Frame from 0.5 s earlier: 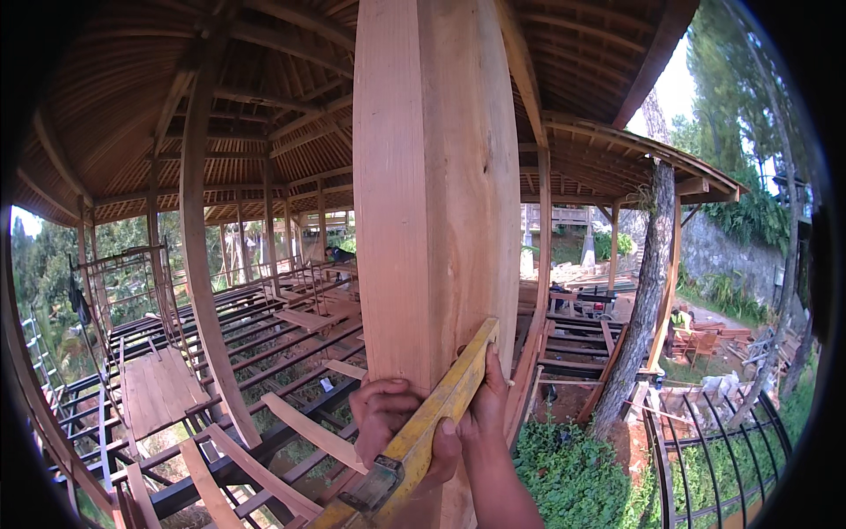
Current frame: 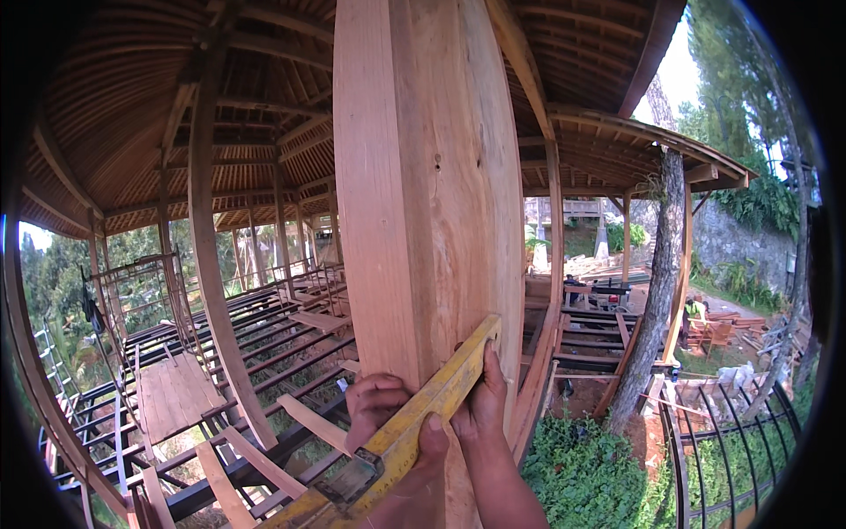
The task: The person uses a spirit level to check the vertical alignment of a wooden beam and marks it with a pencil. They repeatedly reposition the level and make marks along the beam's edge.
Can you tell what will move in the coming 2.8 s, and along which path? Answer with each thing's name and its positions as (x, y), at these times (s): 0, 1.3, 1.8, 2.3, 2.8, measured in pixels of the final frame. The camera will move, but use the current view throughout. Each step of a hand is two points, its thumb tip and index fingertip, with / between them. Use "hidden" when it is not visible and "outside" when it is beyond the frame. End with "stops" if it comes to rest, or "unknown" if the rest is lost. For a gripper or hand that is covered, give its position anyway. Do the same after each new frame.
dark teal pencil: hidden (521, 341) (475, 348) (518, 321) (527, 298)
right hand: (491, 345)/(472, 340) (516, 340)/(500, 335) (463, 355)/(449, 357) (502, 319)/(492, 325) (511, 301)/(513, 300)

